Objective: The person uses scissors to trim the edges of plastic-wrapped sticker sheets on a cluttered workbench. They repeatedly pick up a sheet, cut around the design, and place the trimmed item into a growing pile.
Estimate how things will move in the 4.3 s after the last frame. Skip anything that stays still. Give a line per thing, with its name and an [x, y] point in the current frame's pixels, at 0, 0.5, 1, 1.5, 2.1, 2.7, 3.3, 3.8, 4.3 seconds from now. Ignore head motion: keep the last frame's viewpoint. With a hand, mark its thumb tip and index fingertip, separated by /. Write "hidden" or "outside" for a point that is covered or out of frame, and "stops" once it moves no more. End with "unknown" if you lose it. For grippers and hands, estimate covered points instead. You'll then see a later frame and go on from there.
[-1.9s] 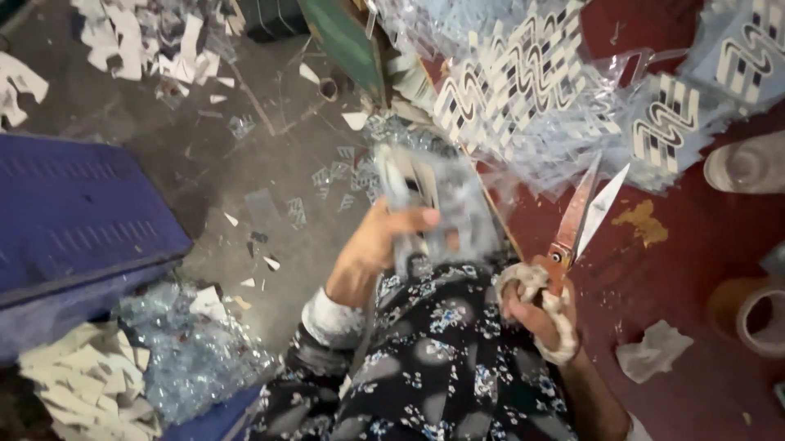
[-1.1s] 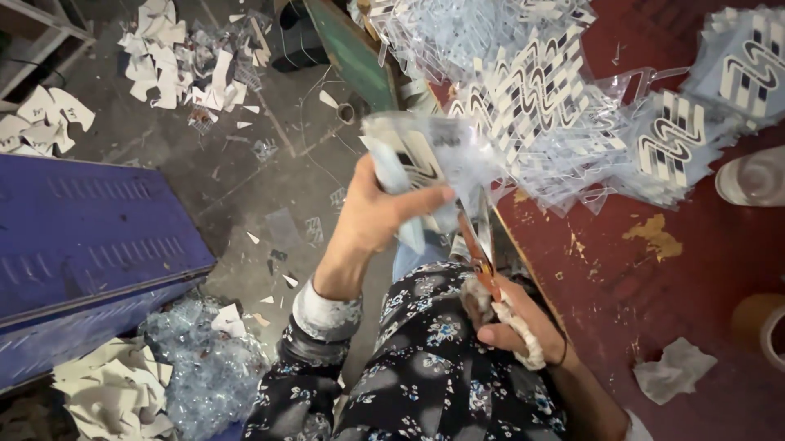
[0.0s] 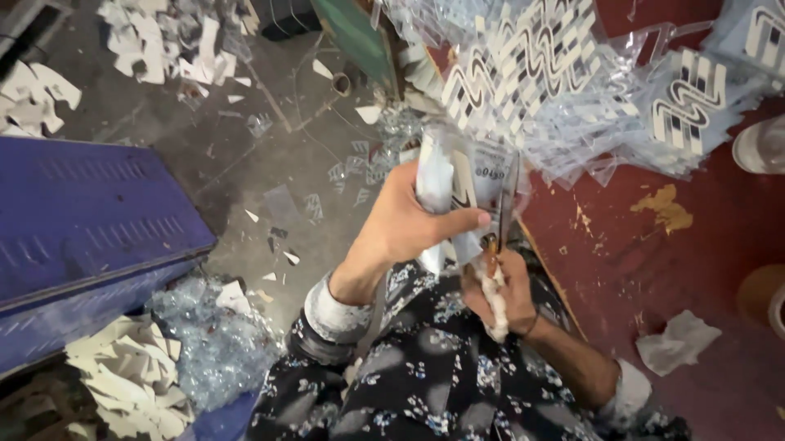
scissors with cloth-wrapped handles: [494, 247] [434, 273] [411, 241] [433, 247] [468, 255] [623, 242] [693, 302] [686, 247] [702, 192]
thick stack of plastic sticker sheets: [456, 196] [326, 143] [332, 183] [341, 185] [382, 182] [450, 133] [692, 140] [721, 114] [721, 114]
left hand: [480, 221]/[473, 191] [363, 128]/[353, 105] [380, 191]/[360, 167] [382, 192]/[364, 160] [394, 182]/[382, 150] [435, 152]/[429, 133] [653, 138]/[637, 101] [466, 192]/[458, 182] [430, 225]/[417, 215]
right hand: [466, 281]/[482, 274] [477, 340]/[436, 274] [440, 304]/[421, 244] [437, 310]/[443, 297] [432, 332]/[427, 228] [518, 298]/[518, 284] [585, 315]/[576, 321] [610, 297]/[647, 293] [525, 107]/[583, 47]

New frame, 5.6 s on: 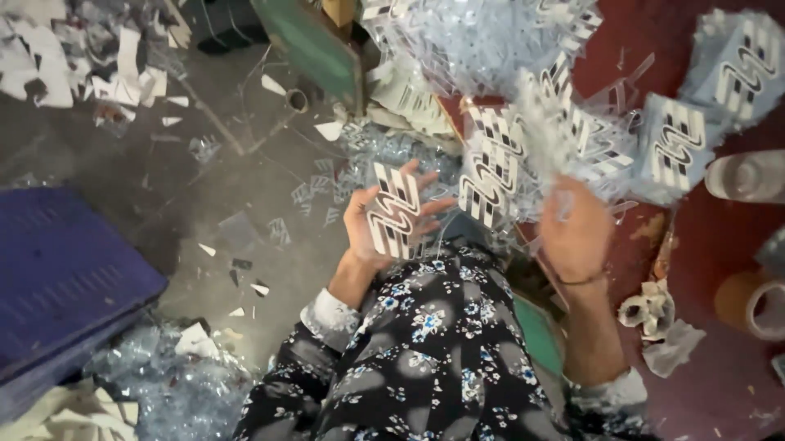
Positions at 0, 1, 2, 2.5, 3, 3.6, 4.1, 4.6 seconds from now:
thin stack of plastic sticker sheets: [395, 211] [412, 222] [419, 203] [419, 214] [427, 210] [387, 202] [394, 205] [399, 206]
left hand: [370, 188]/[415, 159] [394, 213]/[434, 153] [406, 186]/[443, 155] [399, 180]/[433, 160] [406, 177]/[431, 161] [366, 172]/[393, 149] [376, 173]/[399, 152] [376, 186]/[406, 150]
right hand: [581, 187]/[581, 181] [410, 272]/[423, 188] [461, 213]/[463, 207] [504, 199]/[496, 186] [458, 255]/[445, 244] [498, 188]/[506, 162] [564, 195]/[560, 177] [470, 216]/[485, 191]

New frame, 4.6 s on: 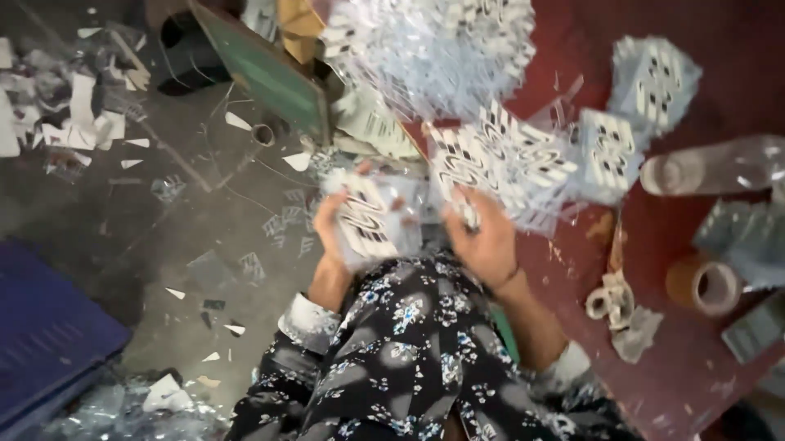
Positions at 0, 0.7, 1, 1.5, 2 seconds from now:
thin stack of plastic sticker sheets: [372, 218] [365, 230] [370, 233] [378, 231] [393, 248]
left hand: [348, 199]/[375, 166] [358, 213]/[376, 182] [361, 213]/[379, 184] [341, 229]/[363, 222] [376, 246]/[406, 202]
right hand: [439, 222]/[451, 198] [453, 221]/[449, 200] [463, 208]/[457, 190] [395, 265]/[398, 244] [439, 274]/[450, 244]

